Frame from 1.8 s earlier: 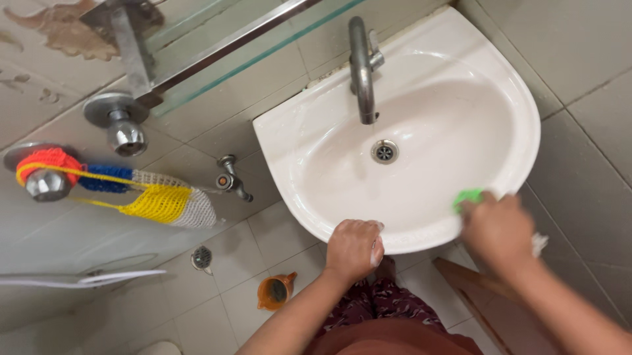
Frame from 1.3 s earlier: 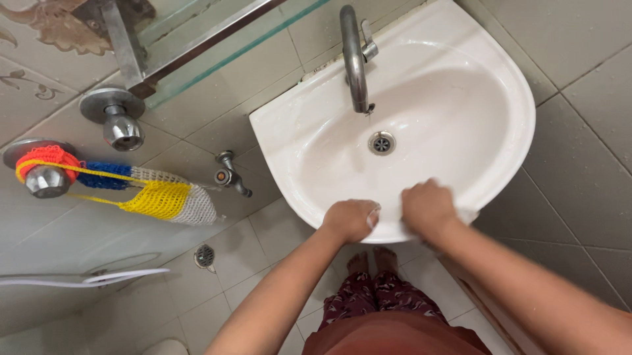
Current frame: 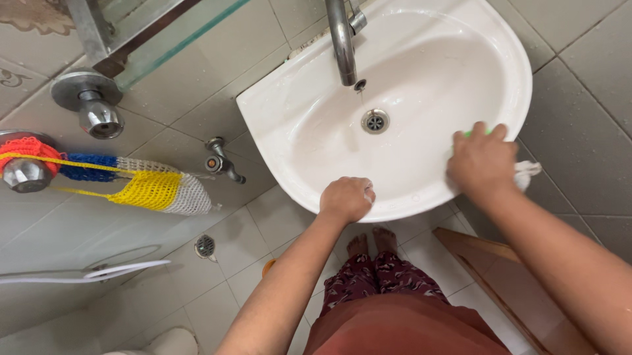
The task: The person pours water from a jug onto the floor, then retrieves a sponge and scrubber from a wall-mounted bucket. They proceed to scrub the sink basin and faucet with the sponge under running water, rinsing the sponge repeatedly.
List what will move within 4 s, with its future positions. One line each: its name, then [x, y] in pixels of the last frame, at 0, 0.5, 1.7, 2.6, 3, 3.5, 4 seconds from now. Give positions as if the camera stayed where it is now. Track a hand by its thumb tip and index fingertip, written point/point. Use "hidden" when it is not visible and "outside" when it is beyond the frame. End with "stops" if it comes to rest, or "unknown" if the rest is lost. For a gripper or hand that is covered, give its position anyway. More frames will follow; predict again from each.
green, pink and white sponge and scrubber bundle: [489, 153] [417, 189] [415, 189] [509, 47] [452, 1] outside [391, 19]
left hand: [368, 192]/[368, 192] [365, 188]/[365, 183] [371, 187]/[369, 188] [335, 177]/[341, 174] [306, 168]/[311, 151] [304, 169]/[310, 153] [298, 162]/[285, 136]
right hand: [459, 156]/[470, 147] [374, 194]/[382, 180] [415, 201]/[414, 192] [502, 64]/[506, 60] [443, 19]/[458, 5] [437, 3]/outside [393, 54]/[392, 19]

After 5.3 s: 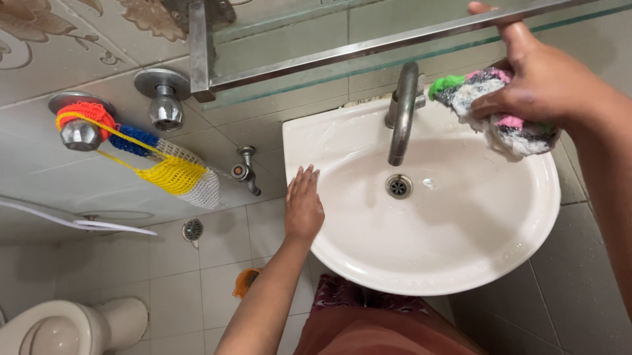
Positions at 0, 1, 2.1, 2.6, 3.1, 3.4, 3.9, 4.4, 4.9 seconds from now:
green, pink and white sponge and scrubber bundle: [489, 110] [489, 136] [500, 178] [493, 186] [463, 170] [444, 145] [438, 134] [459, 195] [480, 224]
chrome faucet lever handle: [421, 95] [421, 95] [421, 95] [421, 95] [421, 95] [421, 95] [422, 90] [426, 109] [426, 109]
left hand: [314, 195]/[315, 171] [313, 195]/[315, 172] [459, 45]/[453, 57] [455, 59]/[444, 64] [398, 142]/[390, 145] [376, 216]/[370, 217] [393, 199]/[387, 198] [392, 193]/[384, 194] [409, 182]/[406, 193]
right hand: [474, 113]/[485, 7] [477, 148]/[483, 57] [507, 180]/[481, 106] [496, 190]/[473, 121] [459, 169]/[451, 111] [430, 144]/[416, 90] [419, 129]/[420, 76] [440, 194]/[426, 151] [466, 222]/[451, 195]

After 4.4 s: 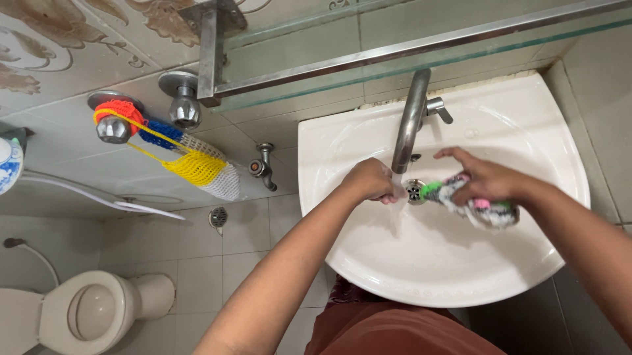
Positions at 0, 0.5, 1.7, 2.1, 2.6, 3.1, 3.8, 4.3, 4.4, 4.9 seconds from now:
green, pink and white sponge and scrubber bundle: [472, 201] [495, 233] [494, 210] [489, 211] [471, 211] [399, 253] [470, 267] [542, 231] [544, 235] [511, 122]
chrome faucet lever handle: [440, 110] [440, 110] [430, 107] [428, 105] [427, 93] [427, 93] hidden hidden hidden hidden
left hand: [401, 195]/[393, 196] [420, 186]/[417, 196] [438, 118]/[439, 126] [436, 109]/[444, 111] [391, 160]/[391, 163] [343, 239]/[347, 221] [342, 224]/[345, 215] [340, 218]/[344, 212] [340, 219]/[343, 213] [338, 217]/[344, 218]
right hand: [451, 199]/[441, 154] [479, 230]/[466, 200] [504, 193]/[492, 198] [502, 195]/[484, 198] [485, 199]/[461, 194] [388, 256]/[394, 228] [461, 290]/[478, 269] [526, 248]/[551, 227] [520, 251]/[554, 230] [484, 156]/[511, 120]

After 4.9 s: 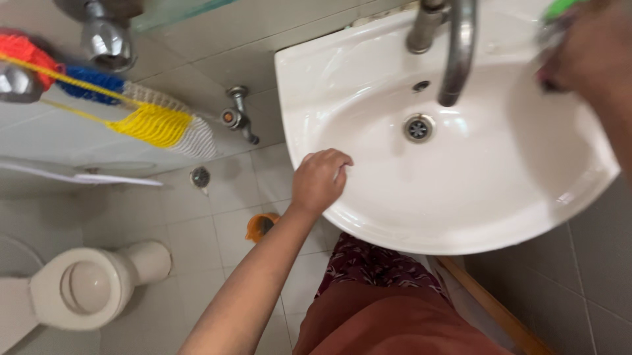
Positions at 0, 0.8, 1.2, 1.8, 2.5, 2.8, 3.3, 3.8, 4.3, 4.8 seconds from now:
green, pink and white sponge and scrubber bundle: [557, 25] [570, 32] [466, 29] [523, 25] [463, 144] [365, 170] [512, 111] [403, 178] [372, 165] [470, 150]
left hand: [342, 166]/[349, 166] [340, 161]/[345, 164] [341, 160]/[346, 163] [340, 160]/[345, 162] [341, 159]/[346, 162] [342, 158]/[345, 160] [341, 158]/[345, 162] [341, 158]/[345, 161] [352, 163]/[352, 166] [355, 166]/[350, 173]
right hand: [516, 75]/[555, 22] [513, 66]/[531, 41] [473, 61]/[487, 44] [514, 62]/[533, 39] [449, 170]/[458, 143] [374, 194]/[366, 162] [499, 142]/[499, 113] [402, 164]/[391, 160] [373, 192]/[375, 155] [460, 180]/[466, 153]

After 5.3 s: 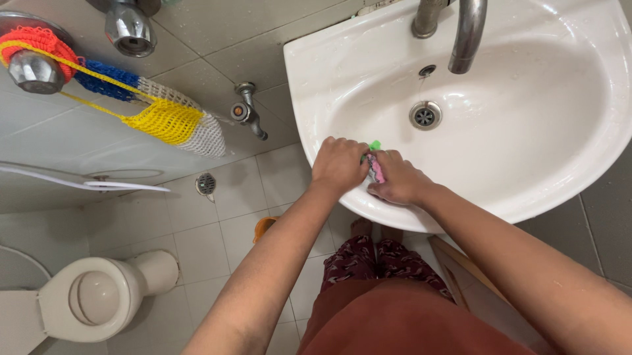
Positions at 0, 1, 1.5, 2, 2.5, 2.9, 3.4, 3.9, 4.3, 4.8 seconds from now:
green, pink and white sponge and scrubber bundle: [375, 164] [392, 178] [474, 122] [427, 105] [435, 110] [421, 119] [424, 116] [434, 122] [418, 117] [429, 107]
left hand: [366, 163]/[362, 164] [370, 158]/[363, 165] [366, 155]/[359, 165] [360, 153]/[355, 165] [357, 152]/[351, 164] stops
right hand: [374, 194]/[376, 154] [387, 181]/[382, 158] [460, 148]/[469, 128] [409, 133]/[421, 102] [434, 136]/[431, 108] [431, 139]/[422, 134] [426, 148]/[418, 119] [439, 145]/[437, 135] [427, 144]/[412, 130] [430, 132]/[424, 116]

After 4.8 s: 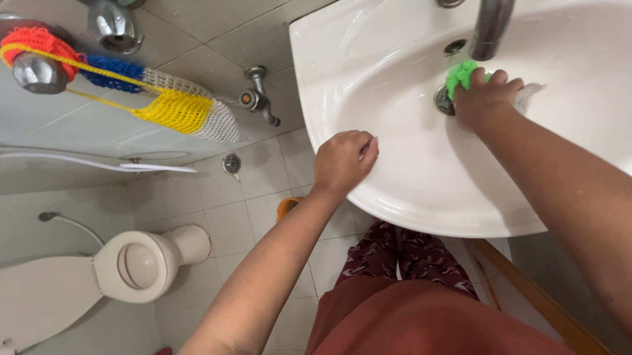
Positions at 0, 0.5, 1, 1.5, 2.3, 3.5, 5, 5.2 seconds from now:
green, pink and white sponge and scrubber bundle: [466, 81] [463, 79] [447, 96] [471, 80] [458, 90] [450, 102] [508, 73] [490, 77]
right hand: [466, 111]/[459, 91] [463, 108]/[456, 88] [452, 127]/[440, 97] [455, 107]/[465, 80] [460, 112]/[472, 103] [460, 135]/[444, 103] [493, 94]/[502, 66] [472, 102]/[481, 71]

